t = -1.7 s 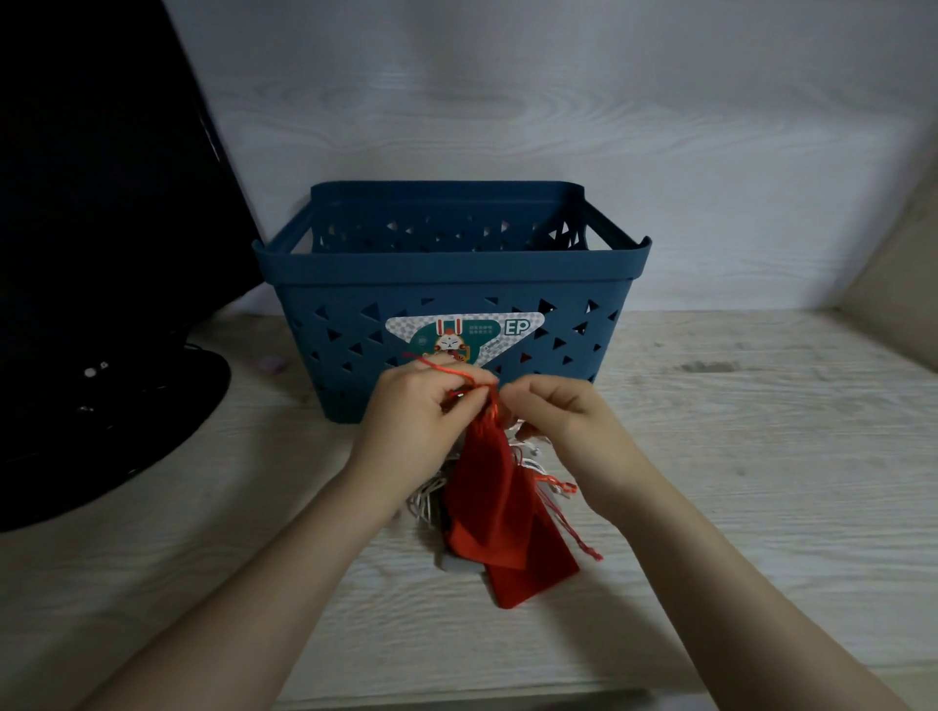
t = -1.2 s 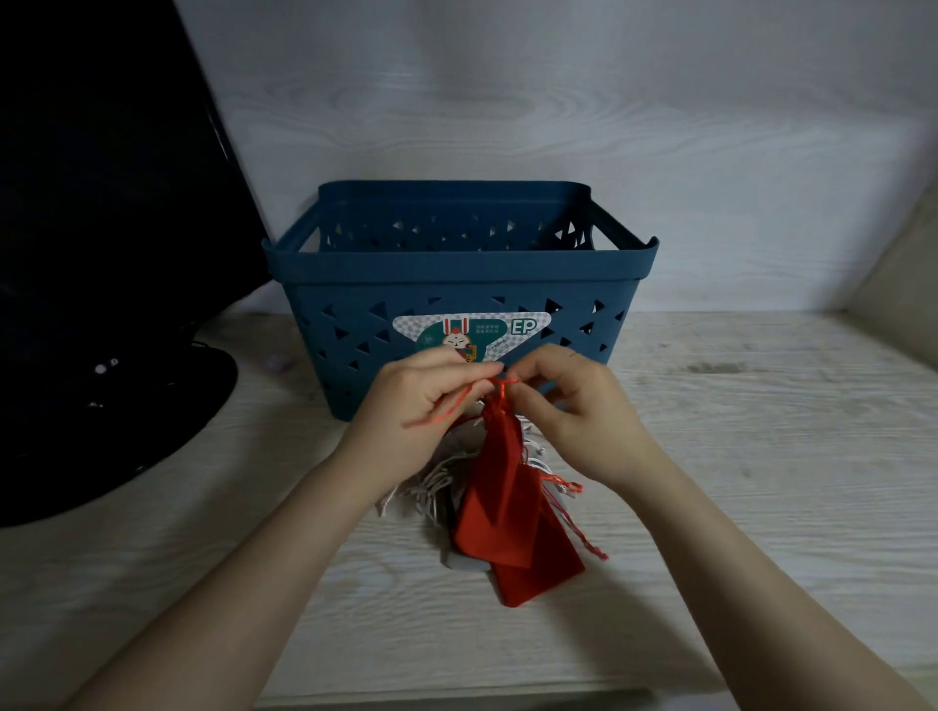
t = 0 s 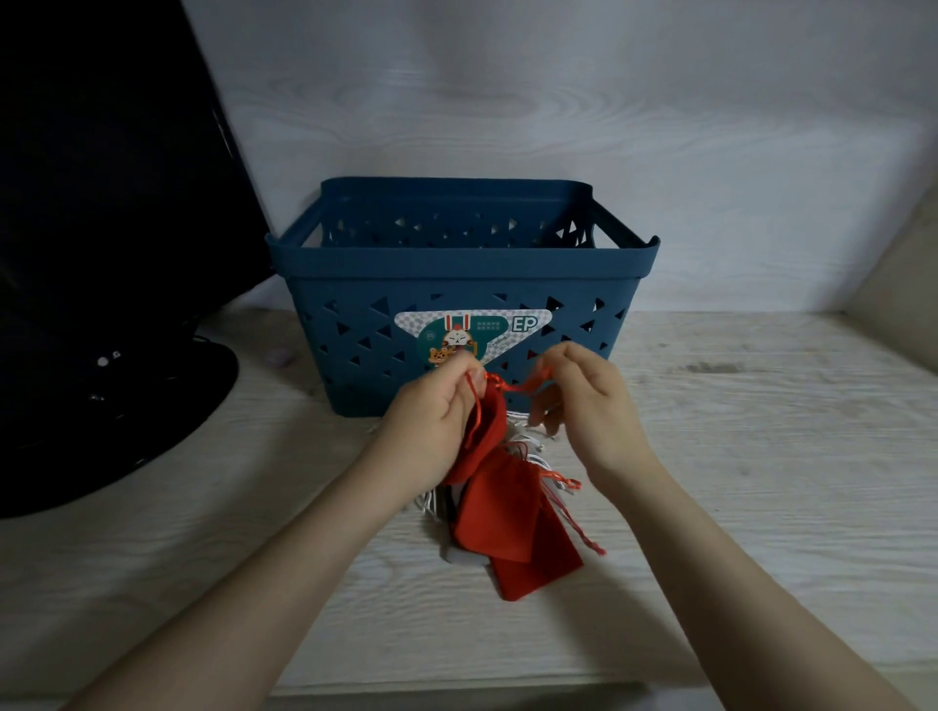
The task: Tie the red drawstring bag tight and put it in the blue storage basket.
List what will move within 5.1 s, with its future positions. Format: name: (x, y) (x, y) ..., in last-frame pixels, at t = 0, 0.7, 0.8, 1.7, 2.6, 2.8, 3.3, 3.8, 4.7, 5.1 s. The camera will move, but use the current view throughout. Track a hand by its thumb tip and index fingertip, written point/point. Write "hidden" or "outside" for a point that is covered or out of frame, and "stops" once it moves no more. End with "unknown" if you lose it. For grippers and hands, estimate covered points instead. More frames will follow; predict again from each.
red drawstring bag: (482, 434) (521, 450) (520, 459) (507, 446) (494, 448) (501, 449) (489, 436) (500, 432) (488, 453) (483, 424)
left hand: (473, 367)/(477, 398) (464, 389)/(467, 420) (484, 399)/(487, 426) (522, 385)/(534, 388) (509, 399)/(493, 424) (520, 399)/(522, 416) (493, 370)/(506, 406) (499, 385)/(510, 392) (494, 388)/(510, 381) (501, 364)/(499, 340)
right hand: (548, 361)/(532, 384) (559, 383)/(537, 381) (522, 377)/(513, 384) (513, 360)/(489, 368) (510, 368)/(508, 377) (489, 369)/(483, 368) (502, 385)/(492, 392) (503, 393)/(509, 399) (500, 390)/(497, 395) (503, 383)/(497, 372)

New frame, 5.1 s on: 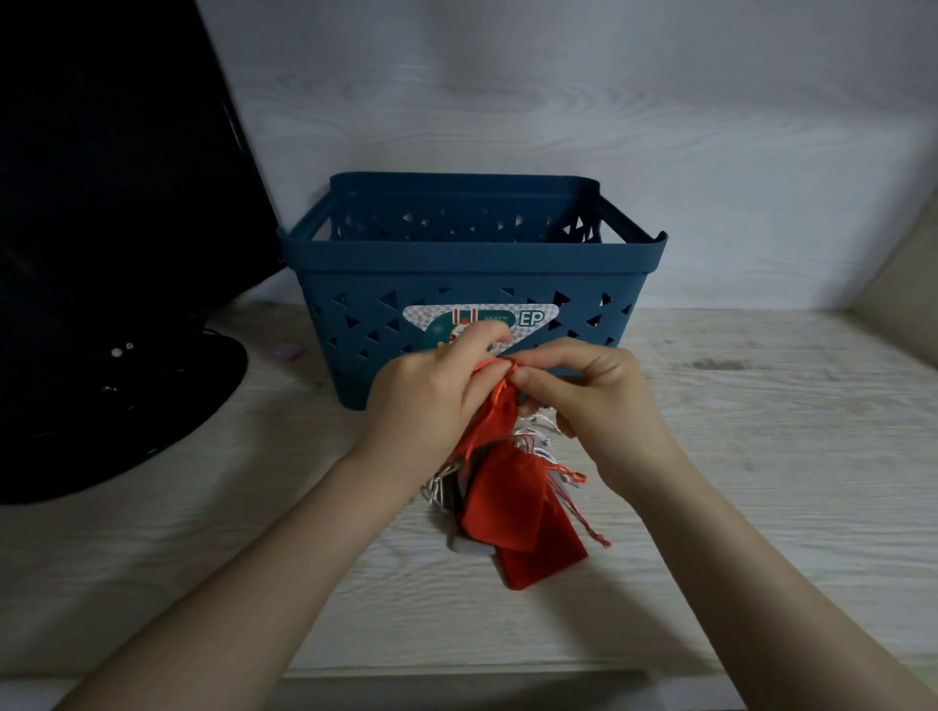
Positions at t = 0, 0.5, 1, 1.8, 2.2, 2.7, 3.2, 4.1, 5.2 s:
red drawstring bag: (491, 415) (504, 400) (490, 370) (470, 208) hidden hidden hidden hidden hidden
red drawstring bag: (506, 498) (506, 498) (506, 498) (506, 498) (506, 498) (505, 497) (513, 424) (479, 452) (512, 444)
left hand: (509, 356)/(507, 333) (496, 338)/(481, 384) (485, 291)/(479, 340) (477, 182)/(486, 165) (508, 367)/(508, 375) (524, 433)/(505, 433) (496, 349)/(509, 366) (459, 353)/(449, 374) (490, 379)/(503, 398)
right hand: (511, 376)/(505, 364) (528, 353)/(537, 366) (519, 325)/(526, 342) (540, 232)/(534, 252) (515, 404)/(513, 411) (518, 448)/(519, 433) (523, 385)/(529, 383) (568, 327)/(575, 361) (492, 391)/(508, 422)

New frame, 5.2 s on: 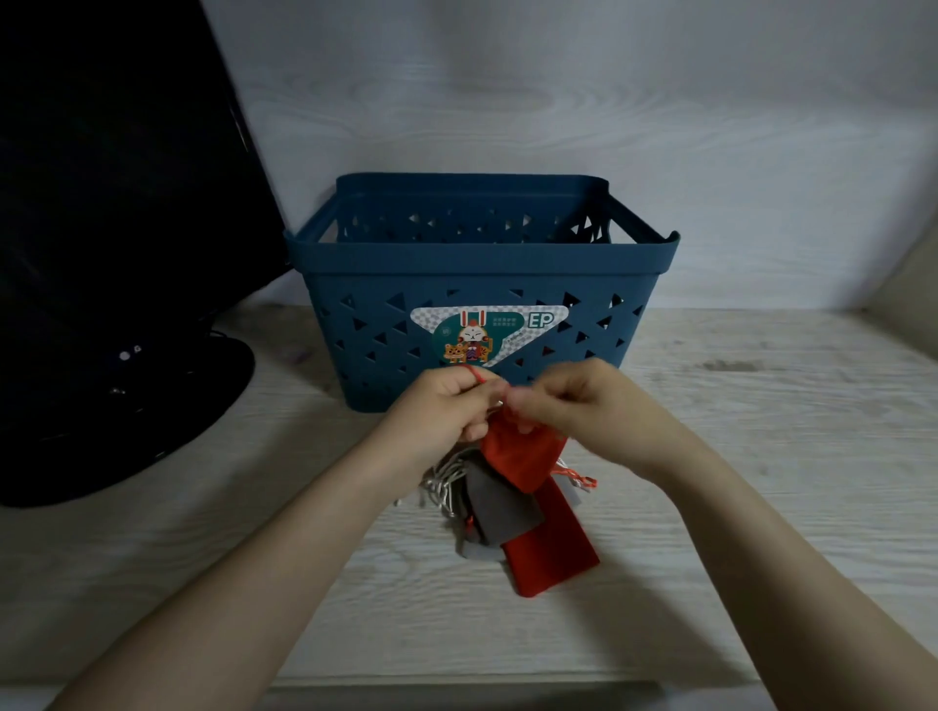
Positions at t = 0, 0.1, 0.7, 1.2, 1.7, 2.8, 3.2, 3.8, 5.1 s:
red drawstring bag: (523, 450) (530, 434) (515, 438) (512, 420) (508, 411) (516, 443) (552, 449) (532, 445) (493, 457)
left hand: (499, 383)/(512, 402) (495, 381)/(511, 397) (491, 389)/(505, 381) (517, 387)/(533, 355) (496, 377)/(515, 361) (485, 426)/(459, 453) (517, 384)/(530, 406) (547, 374)/(558, 415) (507, 383)/(506, 422)
right hand: (501, 395)/(518, 426) (523, 370)/(533, 385) (503, 406)/(507, 419) (517, 367)/(505, 379) (559, 351)/(563, 356) (509, 425)/(517, 413) (532, 358)/(528, 406) (514, 358)/(514, 397) (520, 390)/(516, 388)

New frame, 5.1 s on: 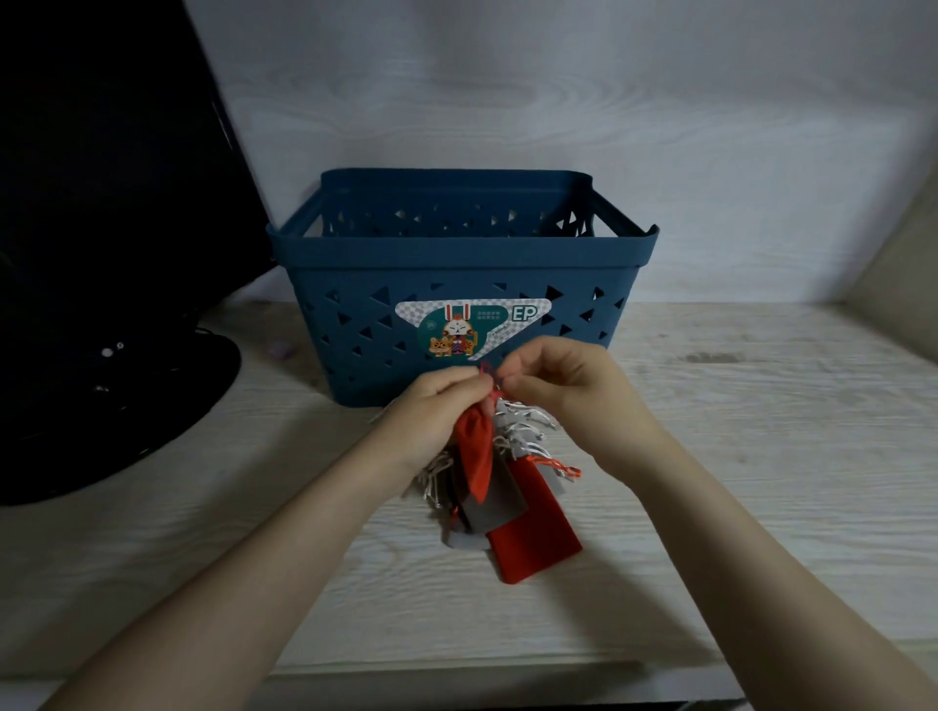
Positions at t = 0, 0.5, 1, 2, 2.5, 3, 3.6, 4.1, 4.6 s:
red drawstring bag: (475, 446) (492, 441) (502, 437) (492, 429) (475, 401) (476, 417) (540, 440) (500, 401) (520, 181)
left hand: (491, 375)/(490, 413) (492, 375)/(506, 403) (496, 391)/(507, 401) (520, 385)/(504, 379) (503, 376)/(490, 377) (504, 375)/(489, 383) (489, 371)/(486, 384) (482, 341)/(489, 348) (467, 255)/(476, 270)
right hand: (503, 382)/(498, 379) (494, 395)/(485, 372) (508, 393)/(498, 385) (506, 376)/(502, 390) (501, 371)/(498, 389) (505, 378)/(501, 390) (546, 382)/(576, 371) (516, 384)/(504, 369) (545, 172)/(532, 163)

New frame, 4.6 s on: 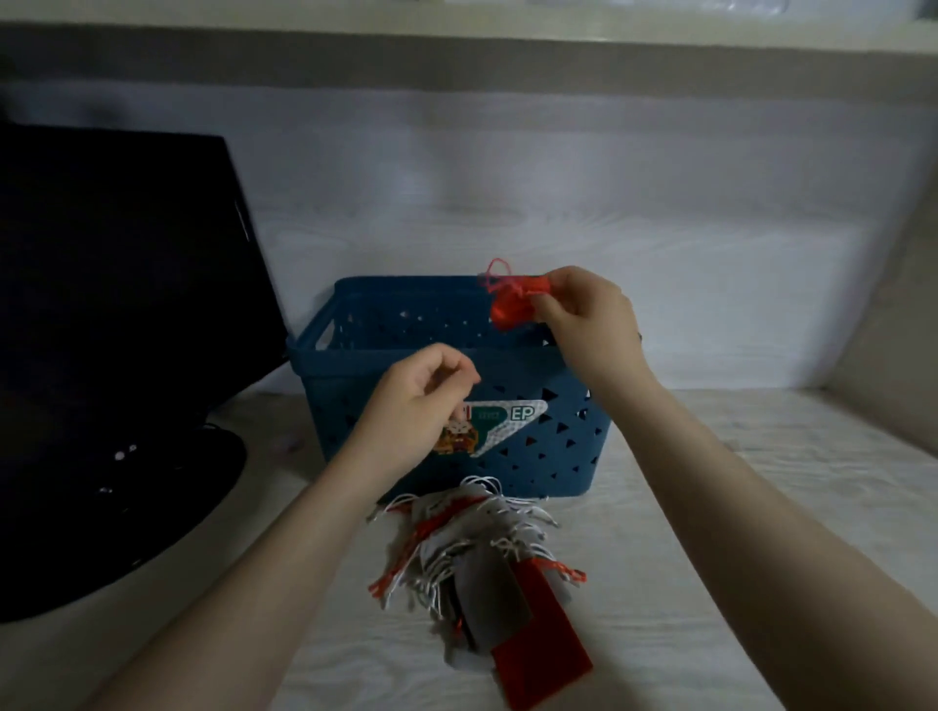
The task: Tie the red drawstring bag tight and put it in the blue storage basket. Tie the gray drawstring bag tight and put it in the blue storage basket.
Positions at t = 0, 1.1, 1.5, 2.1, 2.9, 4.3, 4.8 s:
gray drawstring bag: (491, 598) (478, 553) (484, 536) (514, 504) (491, 522) (476, 564) (475, 546)
left hand: (469, 368)/(478, 383) (490, 523)/(479, 517) (483, 479)/(445, 517) (460, 470)/(454, 485) (468, 431)/(465, 479) (509, 489)/(486, 523) (459, 459)/(462, 505)
right hand: (536, 294)/(524, 286) (494, 508)/(500, 503) (516, 495)/(514, 501) (562, 436)/(571, 465) (463, 476)/(471, 488) (470, 453)/(490, 493) (473, 479)/(468, 485)

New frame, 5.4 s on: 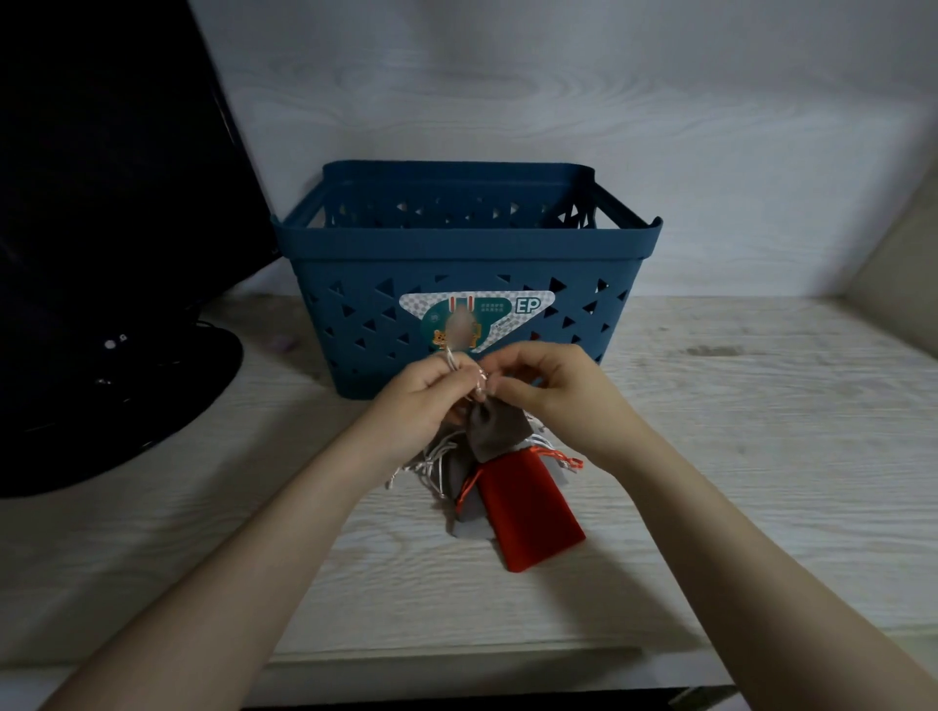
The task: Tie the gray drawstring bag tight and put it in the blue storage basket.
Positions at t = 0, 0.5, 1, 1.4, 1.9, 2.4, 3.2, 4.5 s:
gray drawstring bag: (495, 427) (501, 429) (480, 423) (489, 378) (470, 428) (465, 459) (480, 395) (479, 415)
left hand: (477, 370)/(485, 393) (485, 366)/(493, 368) (472, 354)/(492, 320) (453, 339)/(478, 328) (465, 342)/(472, 397) (491, 402)/(483, 427) (481, 368)/(498, 378) (473, 362)/(485, 354)
right hand: (485, 382)/(473, 374) (494, 373)/(499, 388) (489, 365)/(474, 357) (528, 338)/(528, 346) (497, 375)/(502, 388) (473, 378)/(473, 372) (485, 367)/(501, 342) (487, 375)/(481, 367)

